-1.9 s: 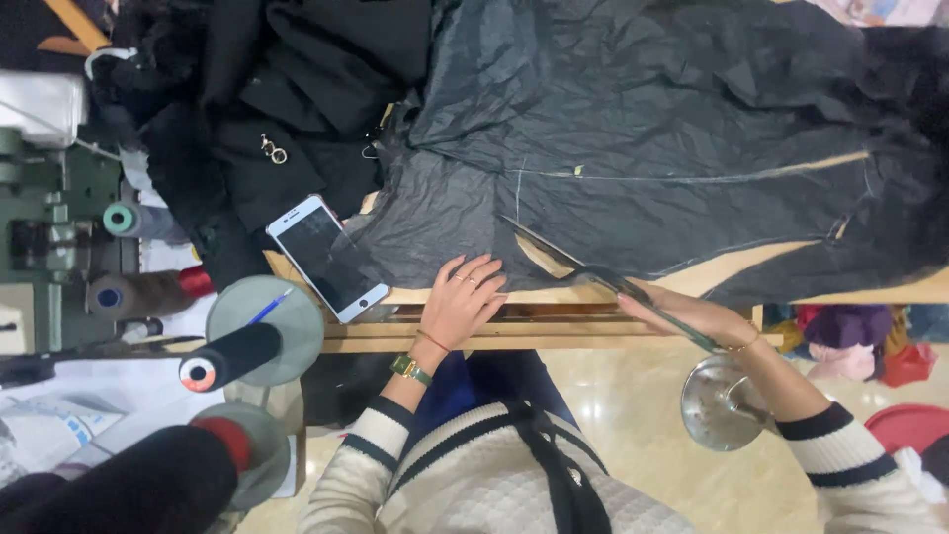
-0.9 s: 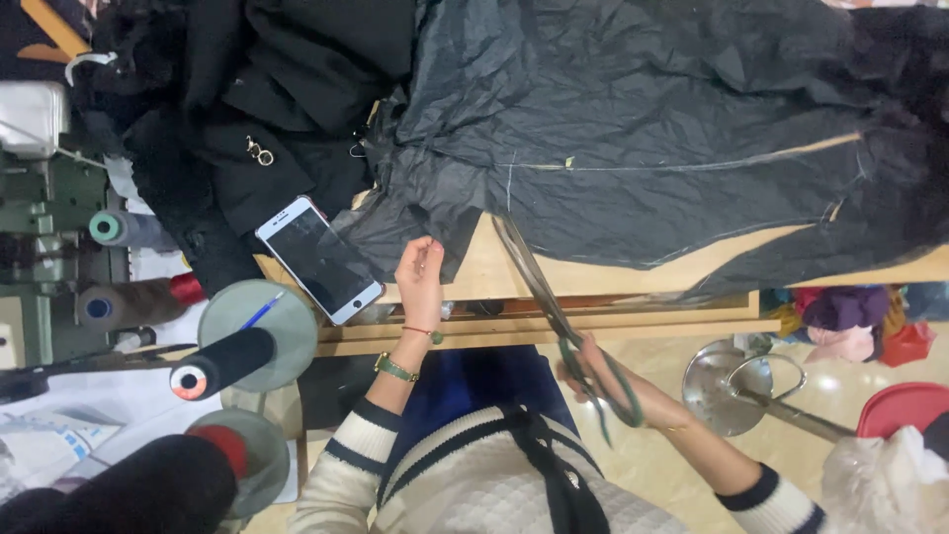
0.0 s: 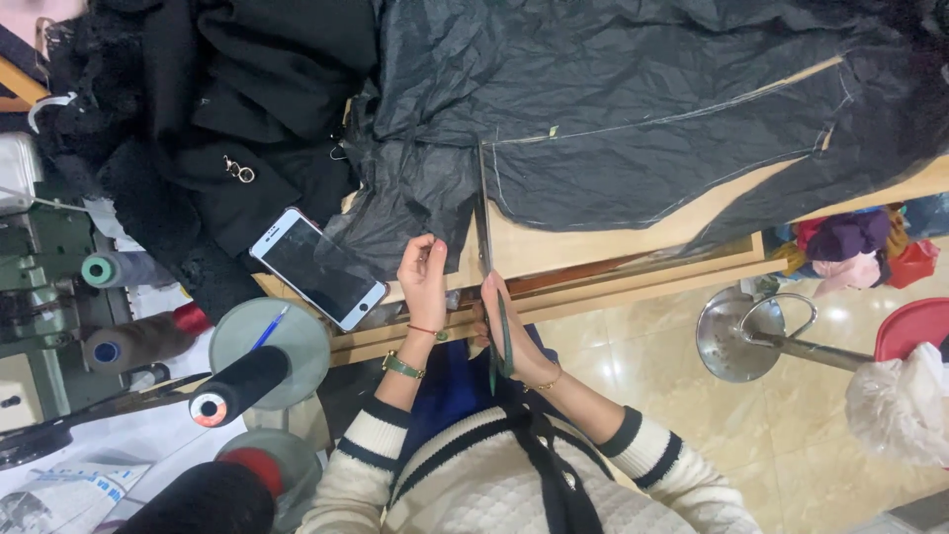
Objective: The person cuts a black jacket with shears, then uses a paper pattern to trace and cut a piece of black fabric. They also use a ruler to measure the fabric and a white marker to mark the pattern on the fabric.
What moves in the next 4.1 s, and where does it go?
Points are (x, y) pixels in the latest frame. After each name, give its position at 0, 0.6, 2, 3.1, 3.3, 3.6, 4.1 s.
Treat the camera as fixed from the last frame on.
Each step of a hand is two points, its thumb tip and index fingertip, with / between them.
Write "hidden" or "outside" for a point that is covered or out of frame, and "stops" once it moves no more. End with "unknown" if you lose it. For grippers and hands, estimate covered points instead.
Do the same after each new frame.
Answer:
green-handled tailor's shears: (491, 274) (490, 276) (517, 264) (580, 193) (596, 118) (628, 93) (633, 113)
large crinkled black fabric: (638, 74) (636, 73) (644, 61) (634, 36) stops
left hand: (440, 243)/(440, 243) (438, 242)/(439, 243) (407, 223)/(409, 223) (392, 192)/(363, 180) (528, 176)/(521, 163) (506, 183)/(488, 171) (487, 187)/(487, 158)
right hand: (487, 275)/(478, 276) (485, 273)/(471, 273) (538, 269)/(487, 264) (643, 141)/(582, 221) (668, 81)/(596, 159) (697, 76)/(605, 119) (668, 103)/(635, 113)

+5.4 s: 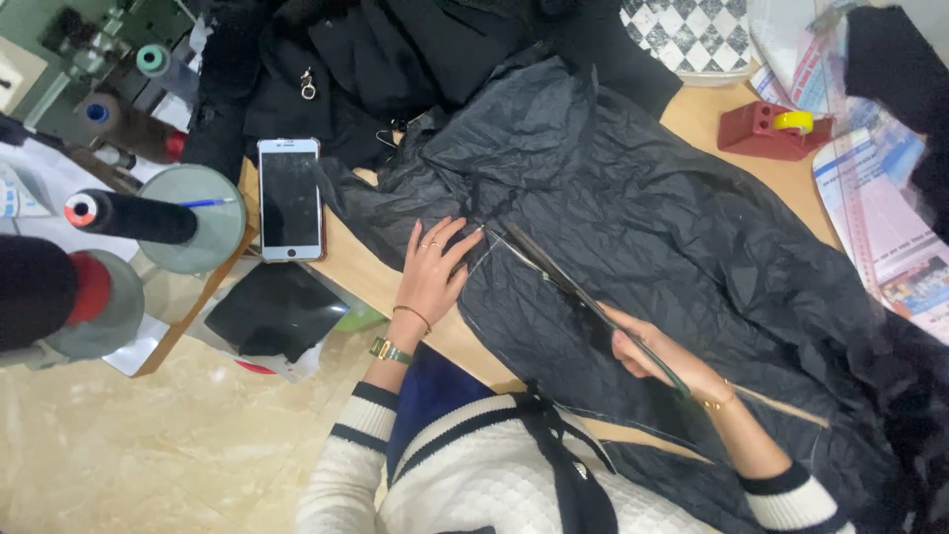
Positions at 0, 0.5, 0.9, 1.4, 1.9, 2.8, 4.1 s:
green-handled tailor's shears: (593, 307) (613, 402) (575, 416) (634, 494) outside outside (888, 490)
large crinkled black fabric: (660, 260) (660, 260) (692, 273) (715, 260) (707, 287) (727, 283) (736, 270)
left hand: (464, 263)/(481, 235) (412, 293)/(407, 261) (416, 183)/(429, 174) (762, 325)/(775, 335) (866, 431)/(863, 428) outside (888, 297)/(939, 238)
right hand: (611, 331)/(595, 305) (635, 432)/(601, 452) (589, 451)/(550, 447) outside outside outside (862, 516)/(914, 516)

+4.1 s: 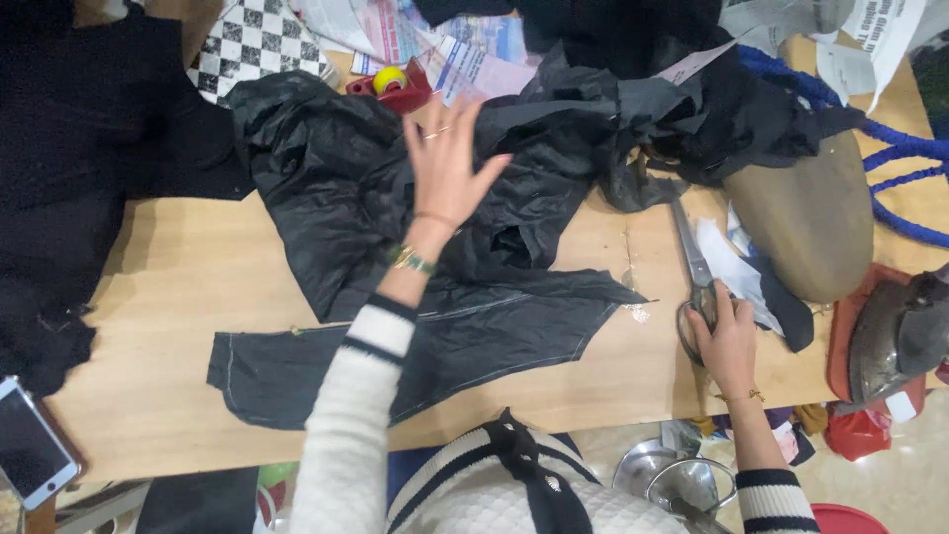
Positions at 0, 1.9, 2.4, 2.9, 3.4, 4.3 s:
large crinkled black fabric: (474, 200) (430, 210) (430, 195) (406, 196) (416, 212) (476, 166)
curved newspaper pattern with pink photo: (697, 62) outside (636, 89) stops
left hand: (509, 157)/(482, 98) (477, 236)/(480, 213) (467, 220)/(459, 200) (302, 236)/(271, 219) (299, 213)/(277, 213) (435, 197)/(459, 194)
right hand: (688, 311)/(716, 282) (705, 120)/(762, 33) (607, 156)/(599, 120) (400, 257)/(375, 214) (516, 201)/(561, 205) (454, 230)/(442, 188)

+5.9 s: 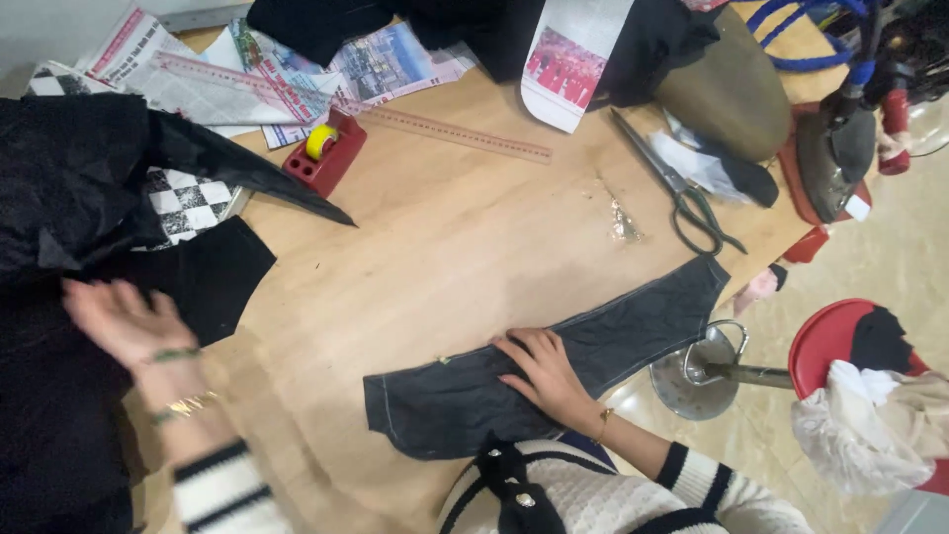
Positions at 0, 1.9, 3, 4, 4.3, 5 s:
large crinkled black fabric: (82, 185) outside stops
chalk-outlined black fabric piece: (556, 371) hidden hidden (669, 143) stops
clear ruler with red markings: (356, 108) (356, 108) (356, 108) (372, 105) (380, 107) (420, 230)
left hand: (70, 292)/(73, 285) (482, 411)/(438, 401) (161, 397)/(123, 394) (320, 263)/(265, 244) (237, 191)/(212, 148) (282, 256)/(246, 232)

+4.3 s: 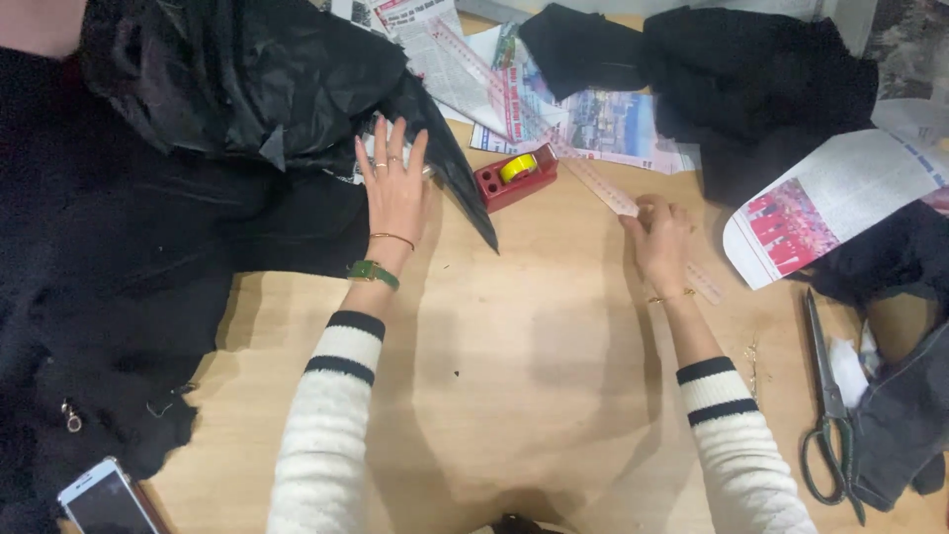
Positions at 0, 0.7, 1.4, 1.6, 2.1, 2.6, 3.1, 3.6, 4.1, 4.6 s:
clear ruler with red markings: (578, 166) (547, 298) (536, 307) (534, 305) (534, 305) (530, 306) (528, 307) (532, 307) (531, 306) (556, 304)
long newspaper pattern with red emblem: (593, 122) (593, 122) (593, 122) (593, 122) (593, 122) (593, 122) (510, 104) (503, 91) (506, 68) (487, 81)
newspaper piece with red star: (452, 59) (452, 59) (433, 39) (503, 2) (501, 14) (479, 37) stops
left hand: (418, 172)/(426, 132) (417, 243)/(403, 207) (423, 279)/(396, 241) (422, 278)/(396, 241) (423, 278)/(397, 240) (423, 281)/(397, 241) (422, 278)/(394, 240) (421, 276)/(394, 238) (421, 275)/(394, 240) (389, 213)/(386, 213)
right hand: (624, 216)/(640, 201) (647, 324)/(652, 321) (484, 105)/(481, 61) outside/(538, 35) (554, 93)/(523, 56) (555, 156)/(555, 134) (596, 64)/(606, 46) (550, 123)/(535, 113) (563, 83)/(546, 79) (569, 114)/(540, 97)

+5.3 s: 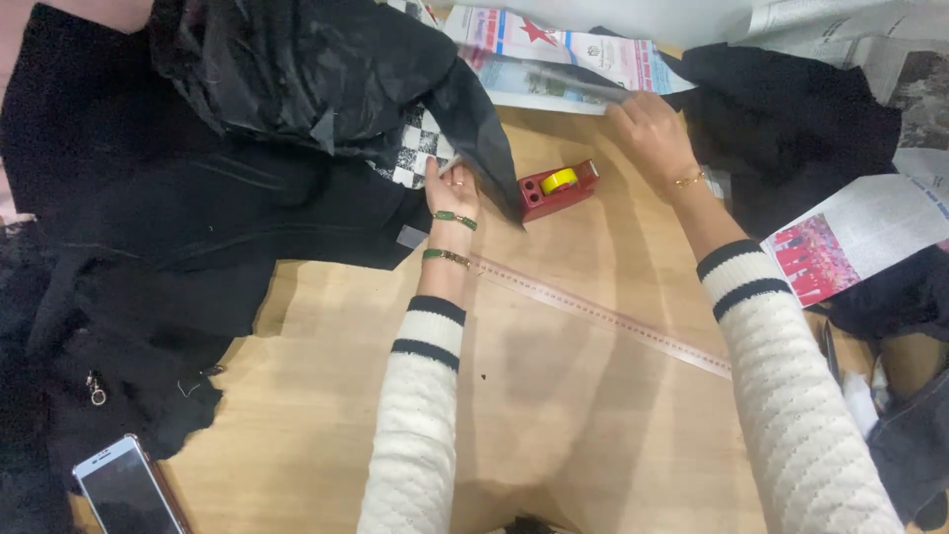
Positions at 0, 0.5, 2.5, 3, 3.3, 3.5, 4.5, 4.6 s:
long newspaper pattern with red emblem: (541, 85) (546, 76) hidden hidden (764, 472) (705, 520) (538, 432) (524, 374)
black-and-white checkered notebook: (418, 145) (400, 138) (444, 137) stops
left hand: (428, 159)/(440, 155) (413, 139)/(422, 137) (473, 151)/(479, 151) (577, 279)/(569, 275) (621, 396)/(654, 397) (551, 399)/(597, 386) (342, 464)/(346, 456) (344, 419)/(346, 414)
right hand: (621, 114)/(618, 120) (638, 85)/(638, 97) unknown

